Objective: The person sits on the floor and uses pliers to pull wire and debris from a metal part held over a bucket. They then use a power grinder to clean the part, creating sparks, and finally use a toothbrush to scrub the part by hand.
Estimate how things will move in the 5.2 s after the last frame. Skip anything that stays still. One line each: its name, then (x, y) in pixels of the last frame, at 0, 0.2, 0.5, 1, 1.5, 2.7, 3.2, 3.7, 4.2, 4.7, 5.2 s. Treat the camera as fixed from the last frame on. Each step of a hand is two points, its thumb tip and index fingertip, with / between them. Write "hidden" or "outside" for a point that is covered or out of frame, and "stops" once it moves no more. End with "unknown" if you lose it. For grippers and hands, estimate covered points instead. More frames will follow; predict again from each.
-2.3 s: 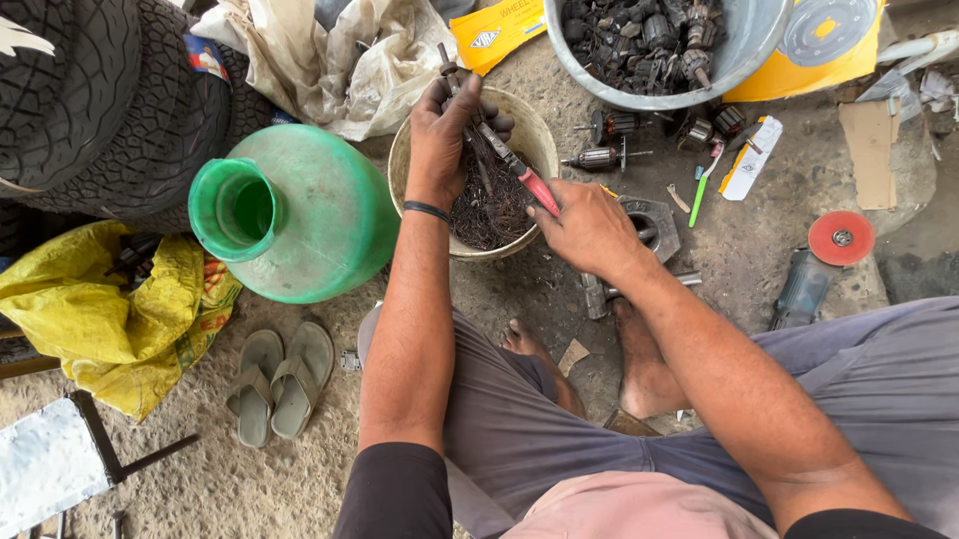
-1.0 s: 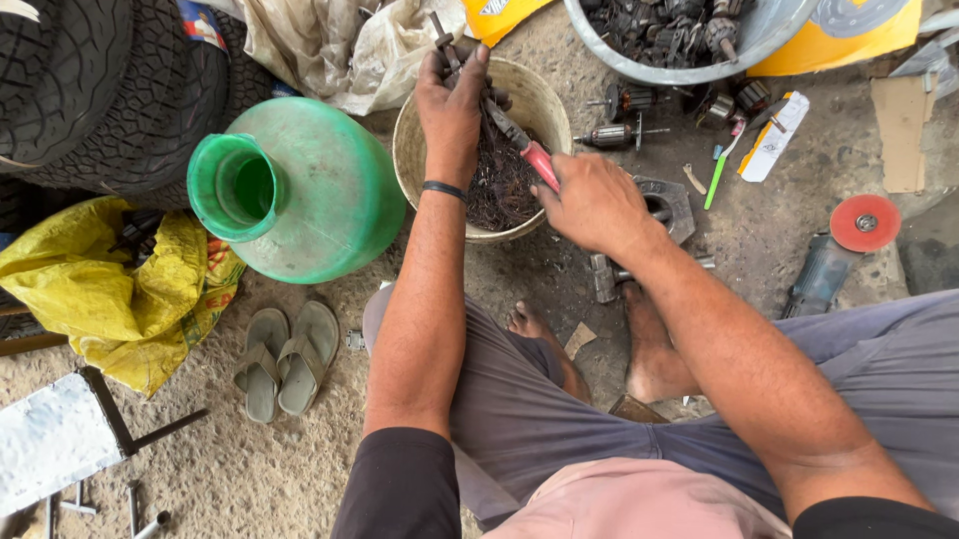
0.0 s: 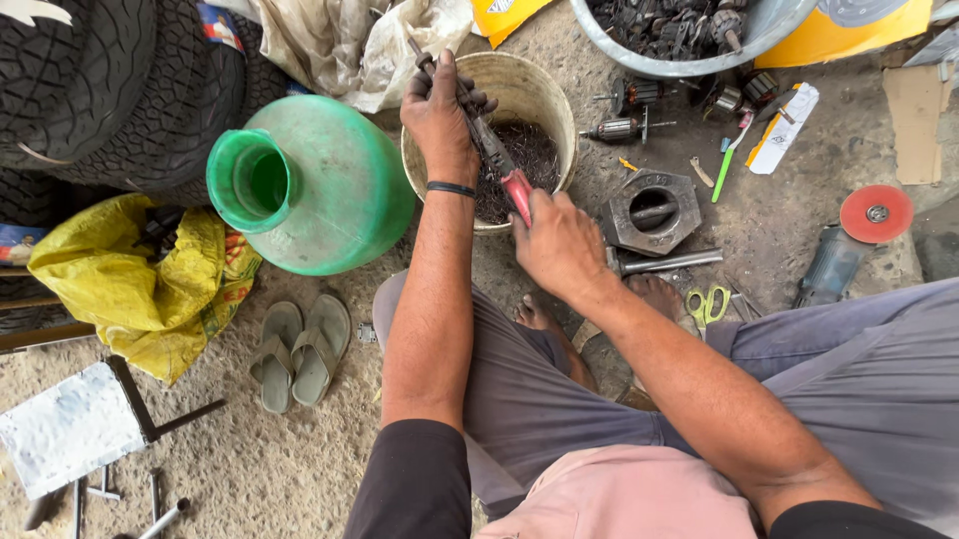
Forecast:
motor armature with copper windings: (454, 96) (460, 99) (458, 98) (472, 91) (484, 92) hidden hidden (479, 178) (498, 156) (477, 159) (505, 163)
red-handled pliers: (511, 180) (512, 186) (514, 186) (557, 179) (534, 175) (530, 192) (494, 211) (578, 237) (569, 207) (567, 232) (580, 212)
cream plastic bucket of wire scraps: (490, 141) (490, 141) (490, 141) (490, 141) (490, 141) (490, 141) (514, 183) (529, 209) (537, 195) stops
left hand: (443, 55)/(448, 71) (444, 56)/(452, 70) (447, 54)/(451, 74) (452, 58)/(472, 55) (484, 63)/(494, 68) unknown
right hand: (514, 217)/(537, 209) (508, 217)/(513, 225) (515, 226)/(537, 221) (552, 218)/(569, 204) (536, 219)/(550, 213) (554, 238)/(545, 195) (531, 246)/(510, 212) (583, 271)/(595, 258) (577, 245)/(584, 218) (581, 270)/(588, 245) (589, 253)/(597, 224)

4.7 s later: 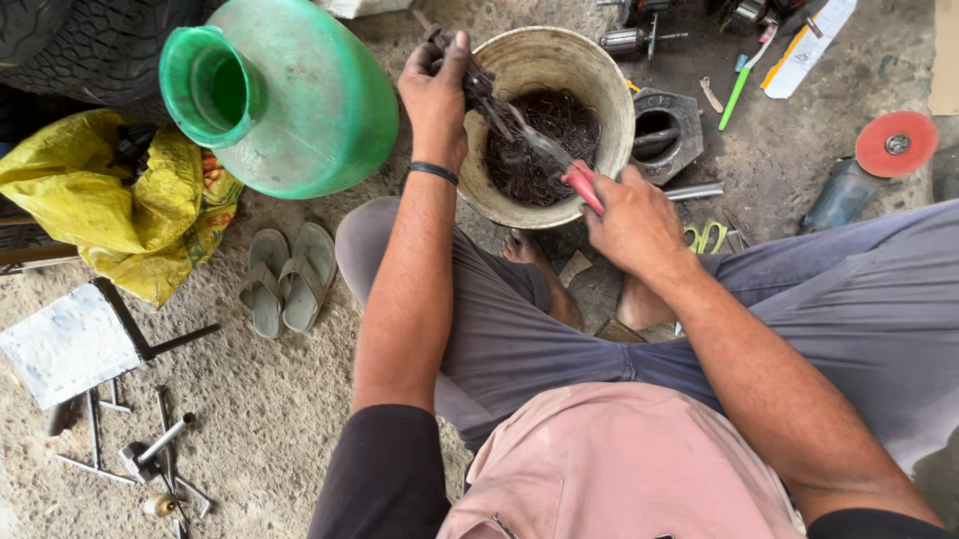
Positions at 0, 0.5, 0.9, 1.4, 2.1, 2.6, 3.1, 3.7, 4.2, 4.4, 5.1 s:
motor armature with copper windings: (472, 84) (503, 88) (504, 95) (495, 95) (510, 96) (513, 99) (506, 99) (517, 110) (496, 105) (497, 106) (511, 110)
red-handled pliers: (572, 172) (587, 149) (573, 149) (566, 164) (577, 155) (573, 164) (589, 170) (584, 166) (579, 184) (590, 178) (575, 166)
left hand: (459, 41)/(455, 43) (500, 53)/(502, 59) (520, 68)/(513, 65) (508, 58)/(495, 72) (532, 73)/(512, 80) (530, 75)/(510, 84) (519, 71)/(500, 77) (552, 91)/(510, 89) (500, 49)/(477, 74) (513, 58)/(485, 74) (536, 75)/(506, 76)
right hand: (586, 215)/(594, 187) (596, 197)/(606, 163) (587, 195)/(601, 168) (576, 208)/(591, 183) (593, 200)/(606, 176) (582, 204)/(600, 186) (591, 215)/(604, 190) (595, 211)/(610, 179) (588, 221)/(602, 197) (600, 218)/(610, 190) (582, 208)/(600, 180)

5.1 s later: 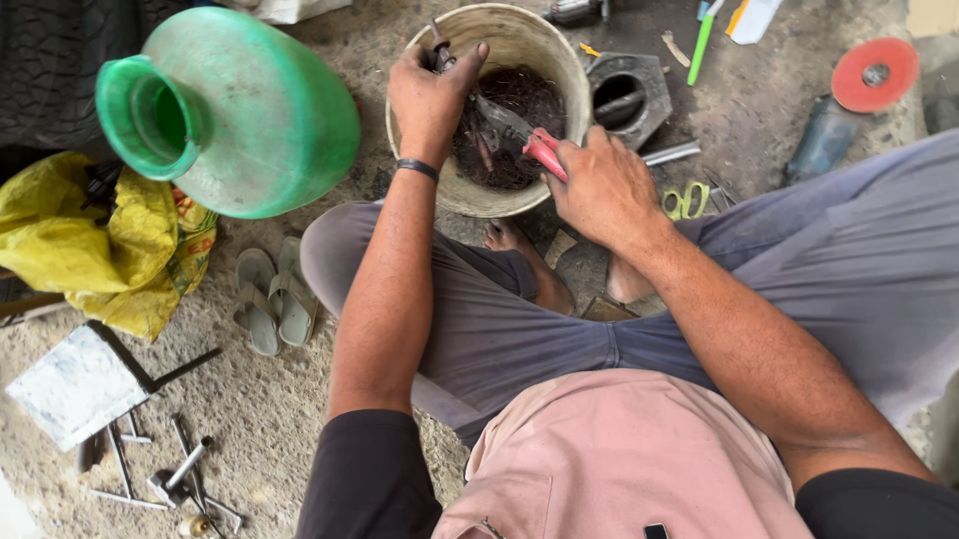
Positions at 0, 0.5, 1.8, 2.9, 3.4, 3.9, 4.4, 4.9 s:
motor armature with copper windings: (462, 93) (413, 82) (434, 90) (422, 78) (454, 89) (424, 86) (467, 87) (476, 94)
red-handled pliers: (536, 142) (537, 172) (546, 161) (546, 171) (547, 143) (543, 167) (560, 141) (549, 146)
left hand: (479, 51)/(450, 56) (393, 17)/(383, 55) (420, 32)/(412, 63) (400, 10)/(400, 57) (467, 41)/(461, 77) (399, 16)/(399, 60) (467, 44)/(477, 69) (484, 45)/(480, 81)
right hand: (550, 186)/(565, 154) (556, 209)/(567, 180) (560, 202)/(571, 175) (562, 209)/(576, 183) (558, 191)/(567, 154) (557, 204)/(570, 183) (576, 189)/(581, 155) (566, 190)/(582, 159)

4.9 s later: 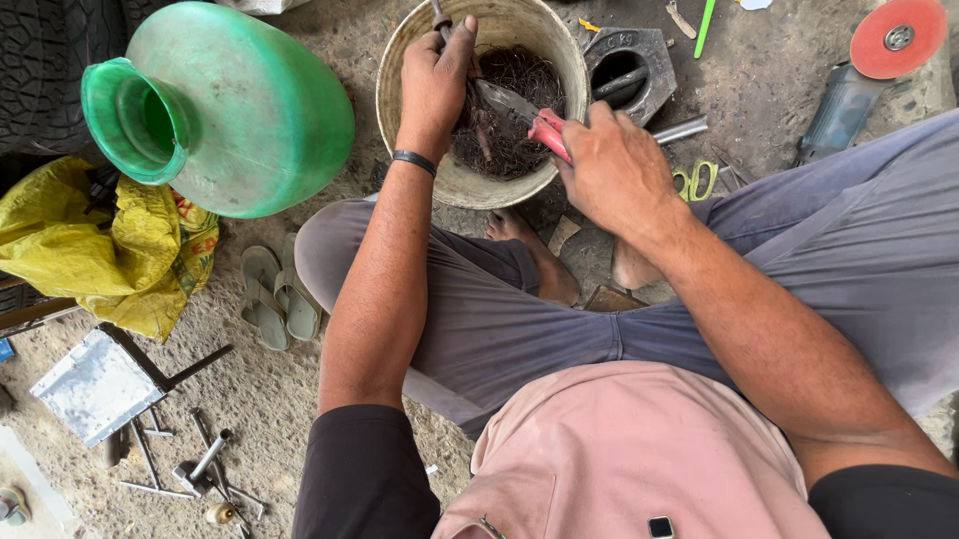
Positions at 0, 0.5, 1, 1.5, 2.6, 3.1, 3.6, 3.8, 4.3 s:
motor armature with copper windings: (465, 78) (439, 69) (459, 71) (408, 67) (437, 69) (455, 70) (432, 73) (440, 77) (455, 75)
red-handled pliers: (542, 126) (545, 134) (542, 124) (537, 158) (535, 144) (537, 120) (544, 145) (547, 149) (538, 124)
left hand: (468, 25)/(468, 64) (423, 12)/(436, 45) (465, 26)/(466, 64) (369, 0)/(387, 34) (429, 22)/(427, 61) (474, 35)/(459, 71) (421, 10)/(417, 62) (437, 22)/(434, 48) (480, 45)/(466, 52)
right hand: (564, 170)/(578, 137) (561, 179)/(572, 143) (558, 173)/(571, 136) (553, 194)/(564, 166) (549, 186)/(564, 163) (556, 173)/(578, 144) (564, 188)/(578, 158) (562, 190)/(577, 165) (559, 173)/(572, 134)

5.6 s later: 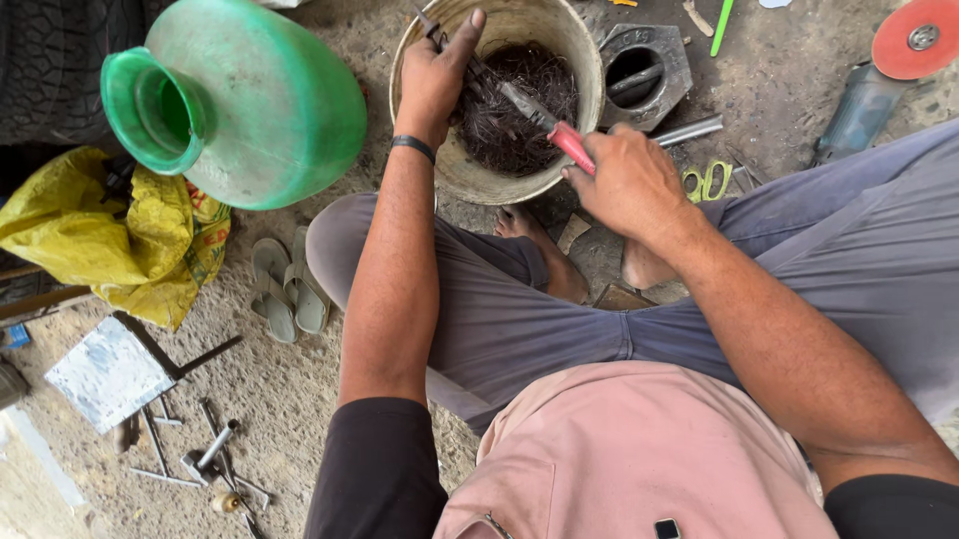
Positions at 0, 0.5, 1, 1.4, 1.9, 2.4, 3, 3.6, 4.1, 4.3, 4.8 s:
motor armature with copper windings: (465, 66) (476, 69) (473, 68) (479, 71) (463, 65) (451, 67) (471, 72) (428, 60) (468, 62) (473, 67) (472, 69)
red-handled pliers: (559, 133) (554, 118) (568, 137) (564, 122) (538, 135) (562, 156) (549, 131) (565, 158) (584, 112) (567, 119) (546, 129)
left hand: (473, 17)/(475, 47) (506, 31)/(468, 67) (479, 17)/(473, 56) (501, 30)/(478, 71) (482, 17)/(452, 71) (463, 9)/(447, 56) (499, 20)/(469, 70) outside/(410, 34) (461, 12)/(464, 55) (484, 21)/(477, 64) (488, 25)/(472, 66)
right hand: (573, 182)/(588, 154) (575, 165)/(598, 138) (579, 180)/(595, 156) (577, 168)/(595, 137) (561, 174)/(572, 163) (580, 200)/(592, 179) (569, 175)/(586, 151) (579, 193)/(589, 170) (598, 165)/(606, 125) (580, 169)/(599, 136) (568, 170)/(586, 150)

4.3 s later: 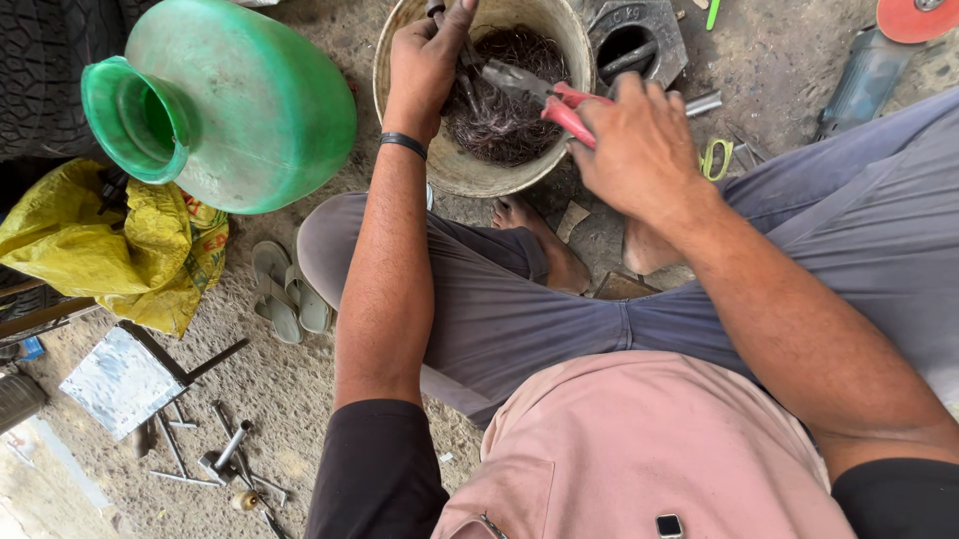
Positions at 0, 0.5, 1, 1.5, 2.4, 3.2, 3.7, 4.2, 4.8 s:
motor armature with copper windings: (457, 54) (458, 56) (455, 51) (464, 58) (438, 45) (440, 47) (460, 46) (435, 38) (448, 41)
red-handled pliers: (556, 102) (535, 114) (567, 106) (540, 116) (571, 111) (564, 135) (558, 97) (560, 122) (565, 90)
left hand: (465, 5)/(462, 51) (470, 9)/(457, 53) (443, 2)/(455, 33) (503, 22)/(456, 50) outside/(438, 27) outside/(444, 24) outside/(460, 40) outside/(438, 7) (466, 5)/(456, 15)
right hand: (572, 152)/(590, 117) (561, 154)/(578, 132) (581, 160)/(595, 126) (560, 154)/(583, 130) (588, 159)/(592, 125) (587, 178)/(594, 145) (580, 151)/(599, 122) (585, 163)/(602, 140) (584, 143)/(602, 112)

